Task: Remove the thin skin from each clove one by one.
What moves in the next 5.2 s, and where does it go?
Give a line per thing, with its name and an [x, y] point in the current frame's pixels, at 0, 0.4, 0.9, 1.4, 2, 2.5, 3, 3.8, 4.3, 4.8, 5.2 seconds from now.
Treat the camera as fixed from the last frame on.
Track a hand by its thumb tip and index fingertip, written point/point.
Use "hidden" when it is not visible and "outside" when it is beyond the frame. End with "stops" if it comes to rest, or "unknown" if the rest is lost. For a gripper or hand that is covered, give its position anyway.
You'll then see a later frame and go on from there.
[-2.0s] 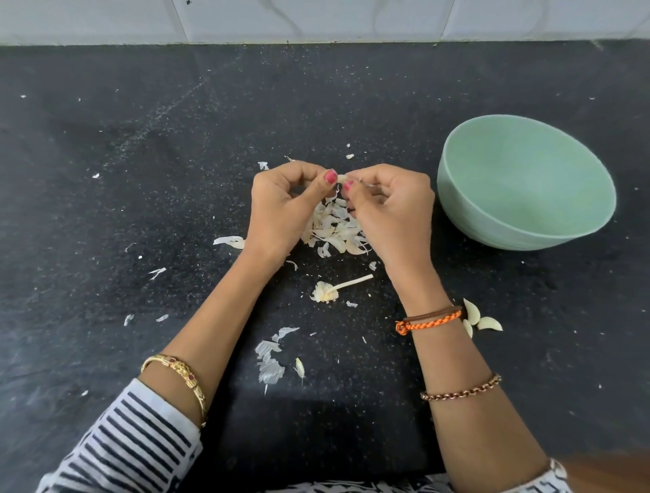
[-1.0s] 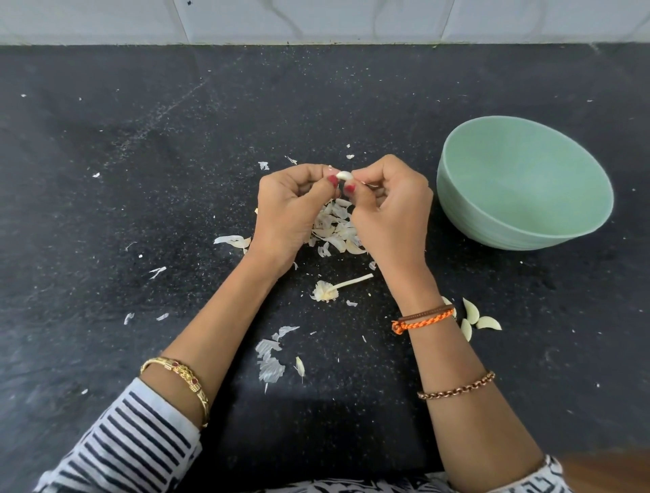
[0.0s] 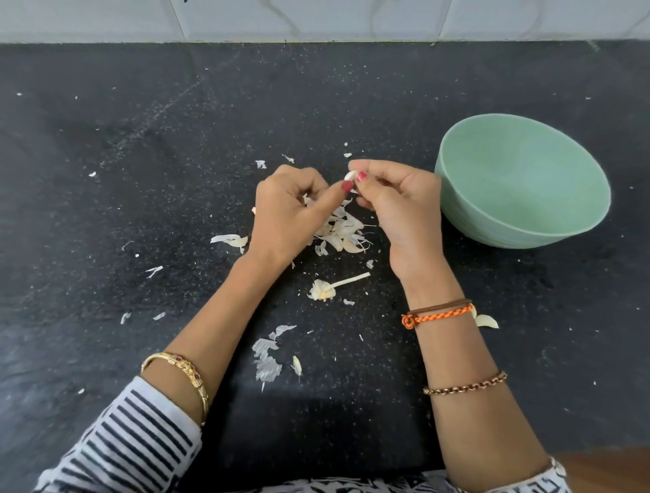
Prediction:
small garlic clove: [351, 176] [346, 184] [337, 185] [332, 178] hidden hidden [332, 183] [346, 171] [337, 180] [347, 177] [347, 186]
left hand: [346, 175]/[330, 204] [362, 183]/[353, 172] [332, 165]/[336, 162] [322, 163]/[324, 172] [322, 172]/[321, 185] [324, 169]/[321, 188] [322, 162]/[324, 170] [333, 173]/[335, 156] [330, 176]/[325, 162] [336, 171]/[343, 173] [335, 180]/[344, 179]
right hand: [357, 177]/[348, 163] [349, 179]/[344, 171] [345, 184]/[338, 178] [348, 177]/[337, 173] [337, 184]/[331, 190] [342, 184]/[328, 192] [340, 186]/[325, 187] [346, 175]/[347, 163] [338, 184]/[338, 170] [358, 177]/[346, 161] [353, 178]/[348, 169]

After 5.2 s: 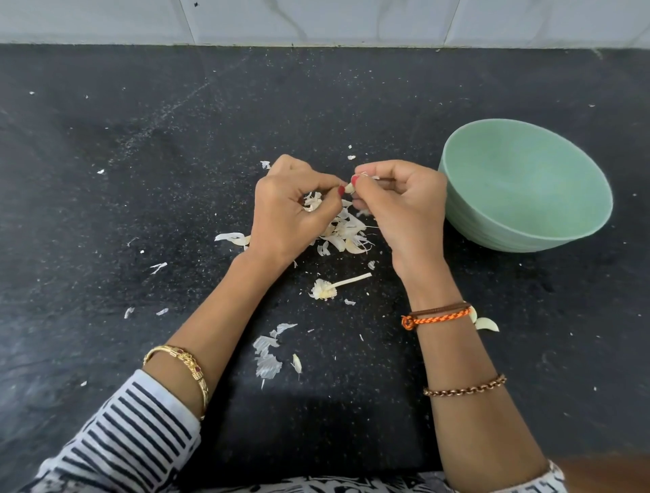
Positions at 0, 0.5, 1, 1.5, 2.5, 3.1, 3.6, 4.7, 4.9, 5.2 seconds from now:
small garlic clove: [350, 187] [349, 192] [351, 178] [352, 171] [353, 170] [347, 175] [345, 176] [333, 179] [337, 177] [340, 176]
left hand: [338, 181]/[348, 180] [336, 184]/[346, 189] [335, 171]/[327, 205] [326, 174]/[334, 184] [320, 176]/[319, 192] [327, 175]/[335, 158] [344, 172]/[345, 171] [321, 159]/[326, 183] [324, 160]/[327, 182] [321, 155]/[326, 183]
right hand: [356, 179]/[352, 170] [355, 189]/[349, 173] [358, 178]/[352, 163] [362, 173]/[357, 158] [361, 172]/[360, 165] [357, 172]/[355, 163] [354, 174]/[346, 166] [338, 181]/[330, 183] [347, 176]/[339, 190] [376, 168]/[368, 195]

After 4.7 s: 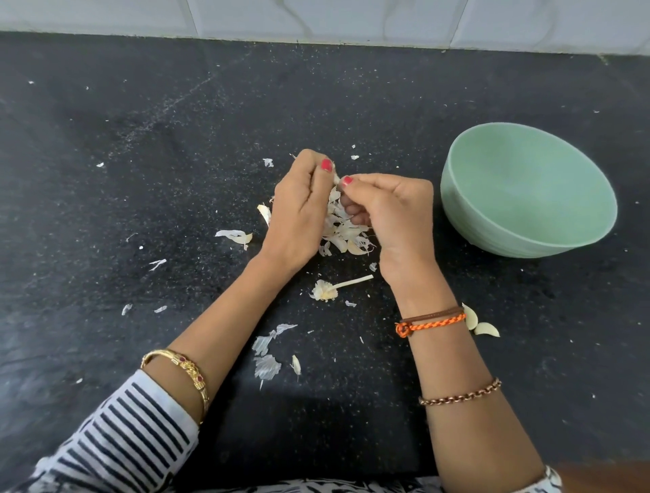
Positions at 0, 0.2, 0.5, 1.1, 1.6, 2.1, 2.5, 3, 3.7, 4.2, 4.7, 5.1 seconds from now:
small garlic clove: [337, 180] [341, 178] [344, 177] [333, 179] [332, 187] [329, 171] [378, 159] [349, 178] [370, 163] [379, 165] [412, 242] [441, 310]
left hand: [326, 159]/[330, 183] [329, 160]/[331, 182] [326, 155]/[330, 183] [321, 160]/[310, 196] [328, 163]/[319, 204] [325, 154]/[326, 190] [332, 158]/[318, 201] [339, 165]/[353, 160] [335, 158]/[323, 201] [339, 189]/[345, 189] [334, 194]/[355, 177] [342, 194]/[355, 186]
right hand: [341, 182]/[334, 183] [351, 177]/[343, 191] [381, 170]/[372, 197] [337, 178]/[334, 167] [350, 189]/[340, 193] [342, 172]/[338, 171] [374, 166]/[365, 140] [352, 178]/[355, 152] [374, 164]/[361, 151] [383, 169]/[381, 143] [397, 200]/[380, 184] [451, 301]/[446, 295]

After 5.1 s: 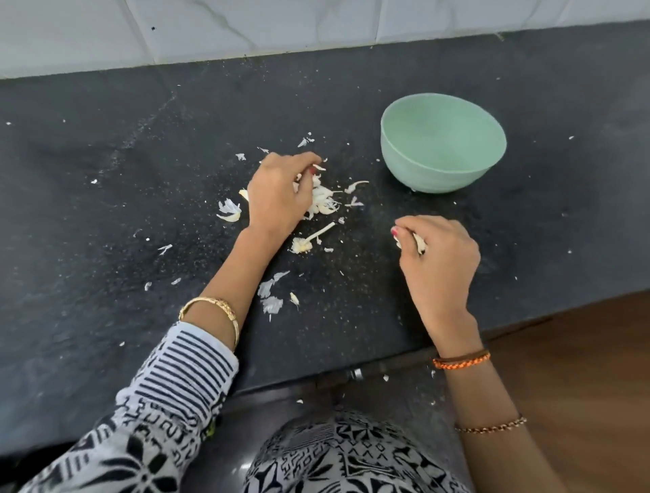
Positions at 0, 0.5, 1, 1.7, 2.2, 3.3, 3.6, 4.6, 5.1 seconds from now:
small garlic clove: [396, 238] hidden hidden hidden hidden hidden hidden hidden [413, 238]
small garlic clove: hidden hidden hidden hidden [309, 133] [303, 151] [301, 156] [308, 150] [305, 150]
left hand: [305, 166]/[315, 159] [309, 179]/[302, 196] [289, 177]/[301, 167] [291, 171]/[301, 166] [296, 134]/[304, 134] [286, 137]/[294, 147] [292, 143]/[300, 144] [302, 146]/[311, 144] [298, 151]/[306, 150]
right hand: [401, 229]/[397, 225] [394, 219]/[386, 206] [314, 185]/[316, 170] [299, 214]/[314, 205] [312, 134]/[305, 120] [325, 163]/[323, 145] [306, 156]/[298, 154] [310, 153]/[310, 134] [307, 149]/[305, 146]

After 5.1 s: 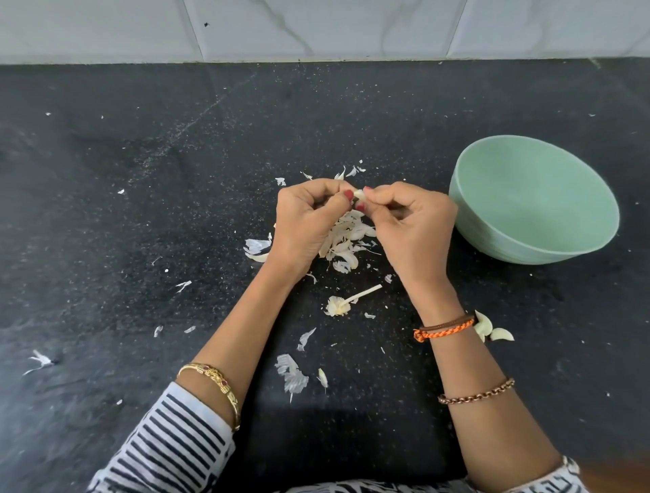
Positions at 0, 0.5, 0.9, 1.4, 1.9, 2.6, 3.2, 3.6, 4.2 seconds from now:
left hand: [351, 194]/[361, 195] [362, 186]/[367, 205] [357, 195]/[364, 194] [351, 207]/[346, 216] [360, 202]/[362, 210] [329, 182]/[335, 188] [352, 193]/[357, 183] [348, 196]/[358, 189] [351, 198]/[326, 183]
right hand: [361, 192]/[359, 188] [367, 194]/[366, 171] [371, 196]/[363, 181] [361, 207]/[352, 193] [359, 212]/[362, 203] [365, 207]/[361, 197] [367, 199]/[357, 193] stops

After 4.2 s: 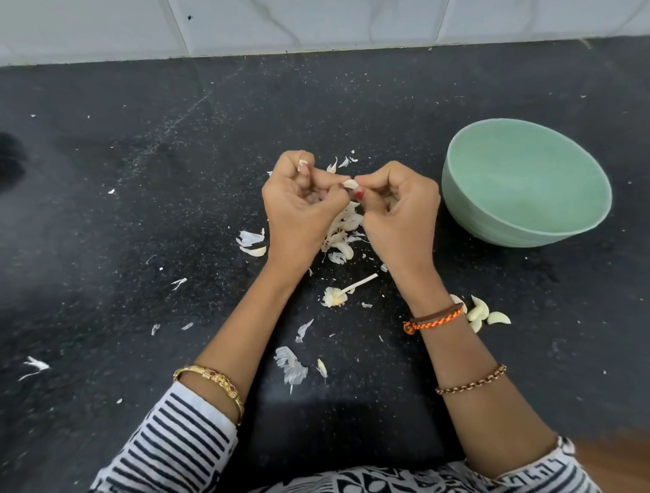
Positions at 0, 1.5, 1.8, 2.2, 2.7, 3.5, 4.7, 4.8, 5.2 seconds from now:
small garlic clove: [350, 184] [354, 185] [349, 191] [365, 174] [349, 182] [369, 168] [355, 185] [357, 181] [350, 172]
left hand: [344, 187]/[317, 173] [349, 180]/[339, 160] [330, 172]/[335, 161] [350, 179]/[353, 167] [340, 189]/[349, 180] [342, 193]/[341, 206] [349, 179]/[346, 170] [355, 178]/[341, 174] [332, 182]/[338, 181]
right hand: [360, 191]/[351, 187] [363, 186]/[355, 167] [355, 197]/[351, 161] [372, 176]/[360, 161] [366, 181]/[354, 177] [361, 178]/[351, 172] [346, 195]/[352, 186] [352, 192]/[356, 180] [348, 184]/[349, 174]

